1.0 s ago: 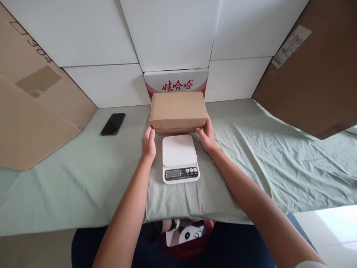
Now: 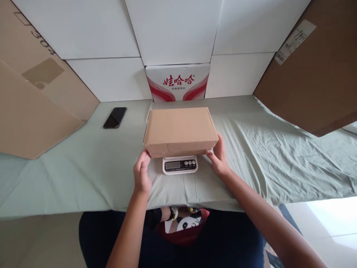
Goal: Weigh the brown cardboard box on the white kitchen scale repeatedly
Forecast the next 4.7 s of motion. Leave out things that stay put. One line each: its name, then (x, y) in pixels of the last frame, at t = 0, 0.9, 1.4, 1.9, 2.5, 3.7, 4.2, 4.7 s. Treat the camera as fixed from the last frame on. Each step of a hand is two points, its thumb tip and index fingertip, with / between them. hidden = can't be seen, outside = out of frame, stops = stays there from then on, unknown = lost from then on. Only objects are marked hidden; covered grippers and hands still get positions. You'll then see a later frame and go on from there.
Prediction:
small brown cardboard box: (180, 132) (179, 132) (179, 132) (179, 132) (180, 126) (177, 111) (177, 111) (176, 108)
left hand: (142, 161)/(150, 147) (154, 158)/(150, 144) (153, 158)/(149, 144) (153, 158)/(151, 144) (158, 157)/(153, 141) (138, 117)/(147, 114) (149, 119)/(157, 117) (147, 129)/(153, 121)

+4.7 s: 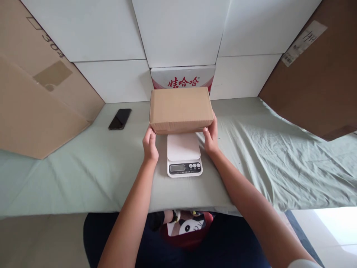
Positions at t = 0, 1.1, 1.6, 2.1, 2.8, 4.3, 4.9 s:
small brown cardboard box: (181, 110) (186, 133) (187, 130) (183, 112) (182, 114) (185, 132) (186, 133)
left hand: (152, 132)/(158, 123) (149, 163)/(148, 143) (150, 156)/(154, 139) unknown
right hand: (205, 128)/(209, 110) (221, 147)/(225, 129) (219, 146)/(221, 126) (206, 121)/(207, 110) (207, 119)/(205, 113) (215, 151)/(218, 133) (218, 149)/(220, 131)

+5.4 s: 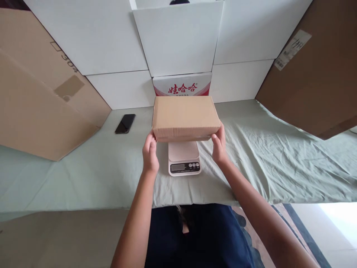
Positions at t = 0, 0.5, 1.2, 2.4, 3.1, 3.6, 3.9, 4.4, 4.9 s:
small brown cardboard box: (186, 118) (182, 118) (182, 118) (185, 134) (185, 134) (185, 129) (184, 110) (183, 117) (183, 117)
left hand: (152, 141)/(157, 129) (159, 128)/(164, 125) (158, 127)/(163, 123) (157, 165)/(158, 148) (155, 164)/(158, 149) (152, 156)/(157, 142) (158, 126)/(164, 122) (149, 124)/(154, 122) (158, 126)/(163, 124)
right hand: (212, 135)/(212, 118) (203, 123)/(203, 114) (207, 123)/(205, 115) (213, 149)/(212, 135) (215, 147)/(214, 132) (213, 143)/(214, 126) (207, 121)/(208, 108) (210, 119)/(212, 111) (205, 123)/(203, 115)

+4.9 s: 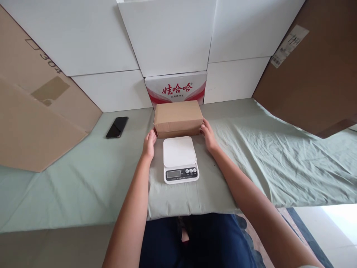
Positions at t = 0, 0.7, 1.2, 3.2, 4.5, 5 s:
small brown cardboard box: (178, 119) (178, 134) (179, 140) (177, 119) (179, 139) (178, 123)
left hand: (151, 129)/(157, 126) (145, 166)/(149, 151) (145, 171)/(150, 155) (157, 131)/(158, 128) (145, 169)/(145, 154) (146, 141)/(149, 132)
right hand: (202, 124)/(200, 116) (209, 152)/(208, 135) (209, 158)/(208, 141) unknown

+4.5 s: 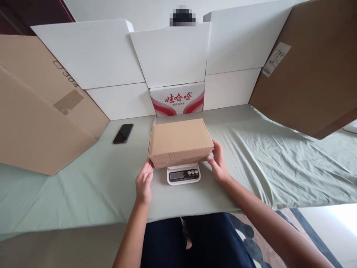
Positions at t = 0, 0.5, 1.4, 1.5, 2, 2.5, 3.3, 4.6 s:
small brown cardboard box: (180, 142) (180, 127) (178, 125) (178, 125) (174, 122) (180, 143) (181, 143) (178, 125)
left hand: (149, 170)/(149, 157) (151, 144)/(153, 136) (129, 132)/(136, 127) (140, 131)/(147, 129) (138, 142)/(147, 134) (141, 174)/(153, 162) (144, 172)/(151, 159) (145, 134)/(151, 129)
right hand: (207, 155)/(209, 141) (204, 138)/(205, 122) (206, 125)/(207, 116) (202, 126)/(201, 118) (201, 135)/(201, 119) (209, 160)/(209, 141) (209, 158)/(210, 140) (205, 126)/(210, 116)

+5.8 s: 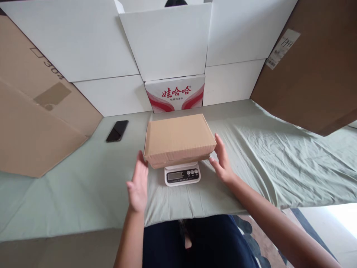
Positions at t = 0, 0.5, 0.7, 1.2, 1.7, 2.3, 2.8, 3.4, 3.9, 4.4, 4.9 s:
small brown cardboard box: (179, 140) (178, 127) (176, 114) (177, 121) (177, 120) (183, 140) (182, 142) (176, 114) (176, 122) (178, 122) (181, 135)
left hand: (123, 180)/(141, 153) (141, 145)/(149, 136) (147, 125)/(154, 123) (146, 131)/(152, 132) (153, 131)/(155, 134) (149, 162)/(152, 159) (146, 165)/(150, 155) (147, 131)/(154, 128) (150, 131)/(154, 134) (154, 131)/(156, 132) (150, 164)/(149, 153)
right hand: (210, 158)/(216, 134) (208, 138)/(208, 118) (199, 123)/(201, 108) (199, 126)/(200, 115) (198, 127)/(197, 115) (212, 157)/(213, 138) (212, 155)/(212, 138) (200, 127)/(201, 112) unknown

